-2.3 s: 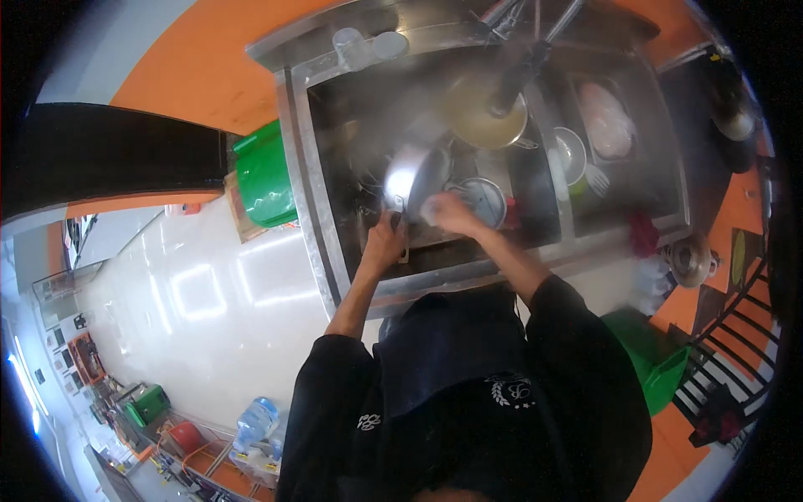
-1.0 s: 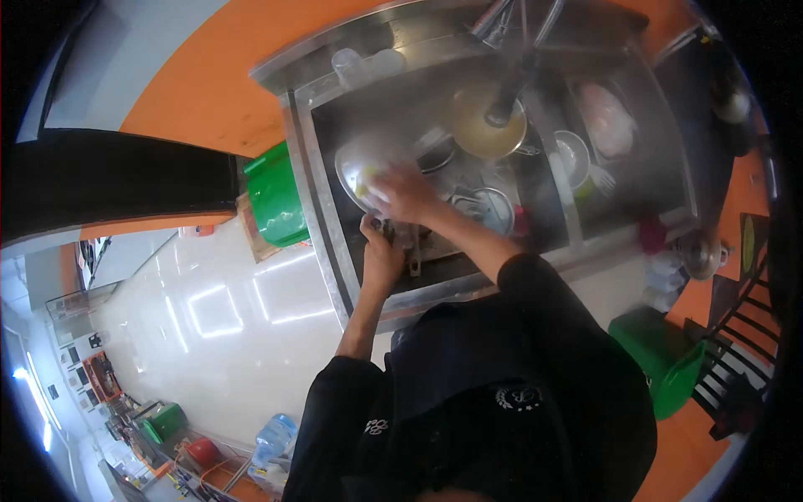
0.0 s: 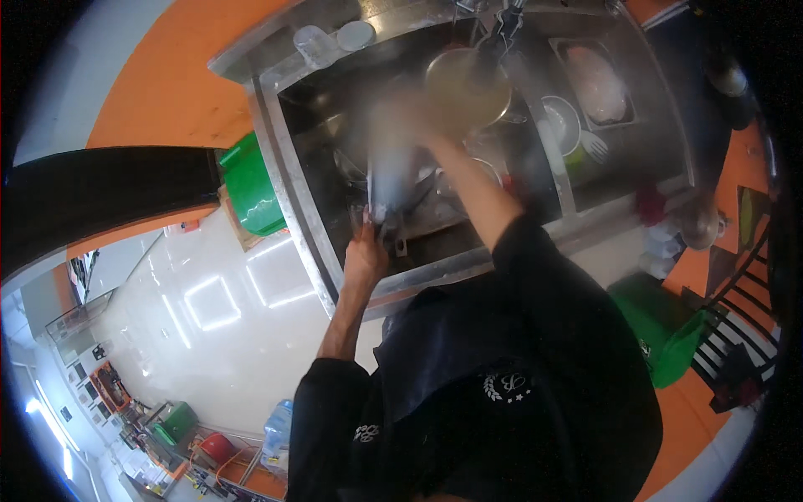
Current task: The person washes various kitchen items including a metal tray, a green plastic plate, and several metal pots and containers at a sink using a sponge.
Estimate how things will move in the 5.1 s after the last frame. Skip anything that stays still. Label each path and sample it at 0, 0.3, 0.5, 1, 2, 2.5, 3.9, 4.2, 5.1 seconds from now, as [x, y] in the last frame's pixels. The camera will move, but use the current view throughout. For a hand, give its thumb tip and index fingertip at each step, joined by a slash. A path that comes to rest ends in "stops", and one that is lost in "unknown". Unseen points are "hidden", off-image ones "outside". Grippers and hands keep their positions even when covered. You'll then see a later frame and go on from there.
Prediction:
silver frying pan: [391, 169] [401, 175] [348, 153] [357, 148] [369, 162] [378, 170] [547, 118] [545, 125] [570, 121]
yellow sponge: [397, 165] [410, 165] [418, 165] [401, 165] [356, 167] [363, 151] [569, 162] [559, 168] [491, 194]
left hand: [386, 238]/[379, 206] [394, 242]/[386, 219] [381, 232]/[370, 213] [383, 227]/[386, 226] [385, 228]/[388, 230] [382, 232]/[384, 238] [576, 191]/[573, 176] [455, 231]/[449, 222] [386, 158]/[373, 155]
right hand: [389, 116]/[386, 117] [395, 130]/[393, 128] [401, 148]/[392, 149] [390, 118]/[382, 97] [363, 187]/[352, 170] [359, 163]/[353, 146] [563, 137]/[554, 141] [552, 150]/[549, 150] [486, 193]/[485, 177]

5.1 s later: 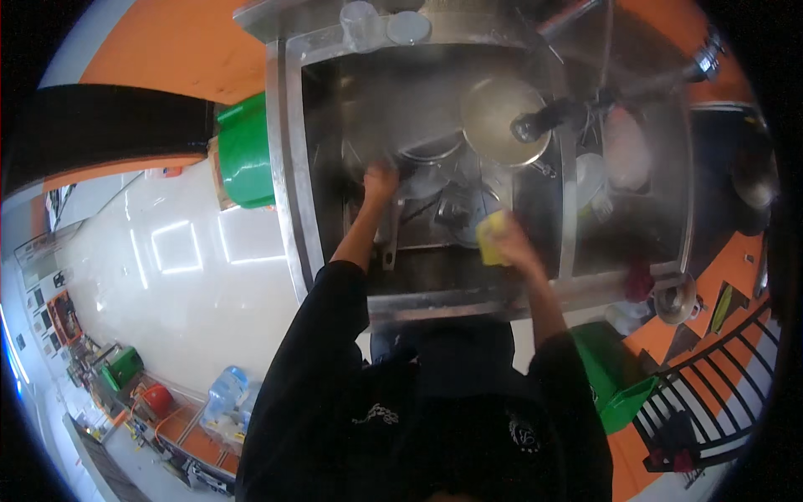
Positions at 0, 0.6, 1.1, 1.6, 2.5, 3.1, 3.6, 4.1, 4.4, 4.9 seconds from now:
yellow sponge: [493, 237] [485, 231] [475, 250] [392, 190] [408, 231] [404, 212] [405, 222] [423, 193] [401, 201] [446, 228]
rectangular steel lid with round knob: hidden [375, 147] [357, 136] [414, 180] [416, 208] [413, 205] [415, 201] [413, 227] [409, 225] [419, 201]
left hand: [396, 166]/[382, 158] [374, 143]/[366, 144] [359, 148]/[356, 149] [401, 212]/[385, 179] [392, 239]/[380, 206] [400, 230]/[379, 203] [405, 232]/[383, 204] [406, 255]/[390, 221] [404, 252]/[386, 220] [399, 224]/[384, 191]
right hand: [489, 235]/[492, 218] [509, 220]/[492, 215] [467, 239]/[478, 224] [393, 203]/[394, 179] [401, 249]/[391, 232] [416, 219]/[413, 210] [407, 231]/[405, 215] [421, 200]/[421, 182] [396, 212]/[392, 196] [453, 192]/[441, 183]

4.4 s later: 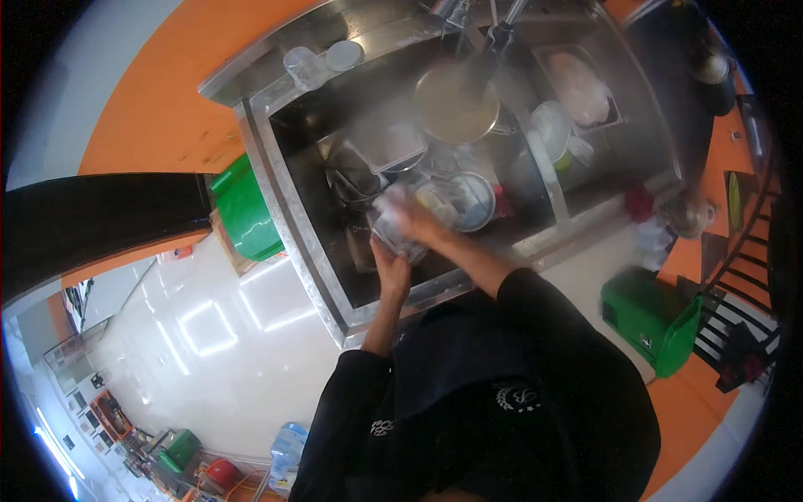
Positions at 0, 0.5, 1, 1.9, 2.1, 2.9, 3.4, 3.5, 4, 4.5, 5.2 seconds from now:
yellow sponge: [390, 205] [435, 212] [424, 196] [385, 198] [388, 219] [412, 195] [426, 212] [416, 204] [407, 231] [439, 213] [587, 200]
rectangular steel lid with round knob: [404, 223] [405, 198] [400, 211] [402, 229] [394, 225] [396, 226] [380, 208] [379, 209] [374, 205] [394, 200] [533, 187]
left hand: [407, 249]/[382, 226] [396, 225]/[373, 201] [411, 208]/[408, 192] [360, 194]/[389, 183] [360, 198]/[392, 187] [351, 195]/[385, 181] [341, 184]/[362, 165] [346, 188]/[362, 168] [343, 195]/[346, 174] [354, 201]/[366, 190] [477, 189]/[479, 189]
right hand: [389, 215]/[380, 202] [429, 178]/[417, 176] [419, 174]/[412, 177] [383, 212]/[373, 195] [385, 227]/[371, 204] [412, 213]/[401, 189] [422, 230]/[410, 208] [415, 227]/[406, 206] [404, 242]/[396, 237] [431, 231]/[423, 218] [576, 199]/[569, 179]

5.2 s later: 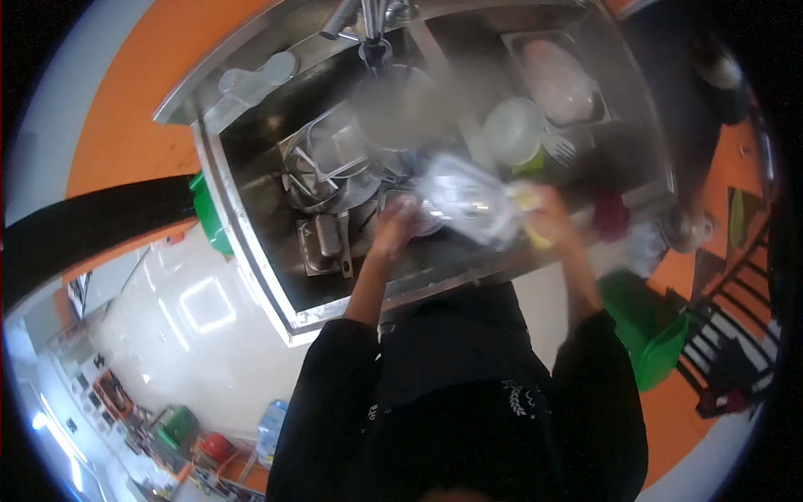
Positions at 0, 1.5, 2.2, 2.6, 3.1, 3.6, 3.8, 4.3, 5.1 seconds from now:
yellow sponge: [532, 215] [425, 216] [376, 202] [317, 225] [322, 239] [307, 253] [308, 219] [302, 251] [331, 237]
rectangular steel lid with bar handle: hidden [339, 238] [322, 247] [321, 228] [314, 229] [295, 241] [313, 245] [312, 229] [322, 230]
left hand: [410, 201]/[415, 200] [339, 274]/[339, 266] [309, 262]/[293, 234] [313, 241]/[323, 223] [295, 216]/[313, 205] [280, 233]/[312, 203] [293, 221]/[319, 207] [292, 219]/[308, 205] [294, 204]/[307, 194]
right hand: [518, 213]/[511, 191] [418, 224]/[420, 210] [365, 204]/[362, 189] [329, 244]/[312, 214] [323, 253]/[314, 233] [314, 264]/[309, 247] [307, 239]/[311, 229] [304, 262]/[305, 256] [321, 238]/[327, 232]

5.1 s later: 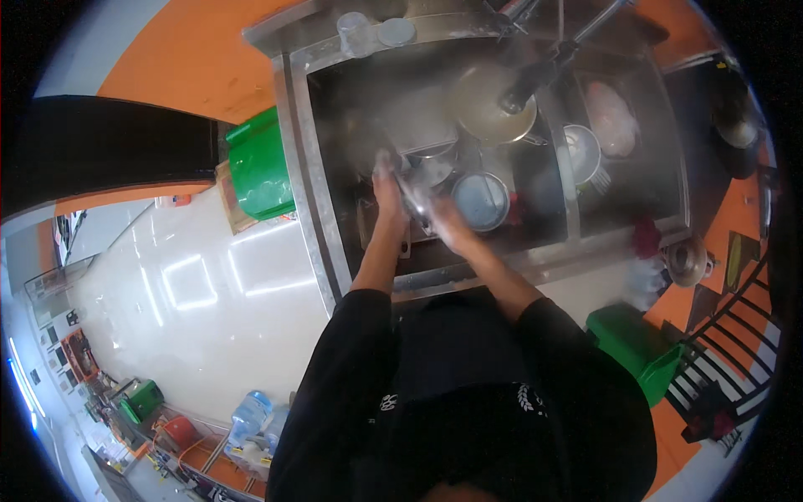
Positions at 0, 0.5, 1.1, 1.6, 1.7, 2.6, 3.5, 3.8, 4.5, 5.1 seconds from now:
yellow sponge: [423, 203] [450, 194] [398, 203] [405, 215] [401, 199] [416, 213] [414, 198] [427, 250] [627, 224] [570, 210]
rectangular steel lid with bar handle: [412, 195] [410, 201] [382, 185] [398, 200] [405, 205] [393, 185] [399, 181] [411, 179] [605, 178] [548, 201]
left hand: [386, 162]/[395, 158] [380, 176]/[398, 167] [366, 187]/[387, 174] [384, 187]/[415, 183] [389, 189]/[416, 187] [388, 207]/[409, 195] [395, 218]/[415, 204] [418, 214]/[424, 214] [497, 220]/[480, 187] [473, 186]/[470, 184]
right hand: [416, 201]/[414, 199] [434, 191]/[434, 185] [405, 218]/[390, 203] [412, 219]/[400, 208] [406, 203]/[398, 192] [415, 218]/[418, 202] [414, 215]/[420, 189] [429, 230]/[427, 215] [626, 191]/[624, 184] [562, 197]/[566, 189]

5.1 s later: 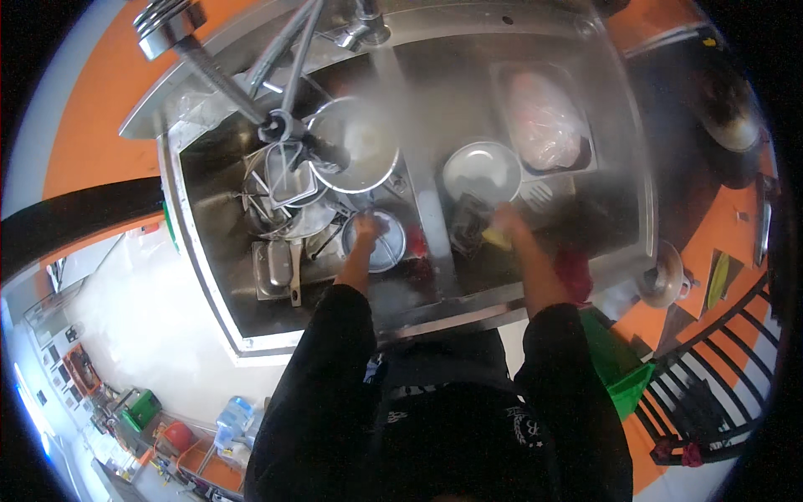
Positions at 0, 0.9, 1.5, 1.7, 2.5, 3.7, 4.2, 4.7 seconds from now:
yellow sponge: [497, 233] [378, 230] [290, 222] [256, 254] [252, 255] [278, 220] [269, 221] [260, 225]
round mesh strainer: [374, 240] [265, 247] [276, 240] [265, 235] [266, 239] [265, 238] [270, 247] [279, 263]
left hand: [376, 215]/[376, 212] [289, 288]/[279, 280] [278, 279]/[280, 257] [279, 268]/[283, 254] [278, 272]/[282, 260] [277, 263]/[277, 256] [286, 276]/[283, 268] [284, 292]/[284, 283]
right hand: [486, 220]/[496, 208] [381, 235]/[380, 217] [286, 228]/[288, 211] [267, 254]/[253, 238] [261, 262]/[249, 254] [276, 235]/[271, 222] [266, 229]/[266, 217] [263, 229]/[262, 212]

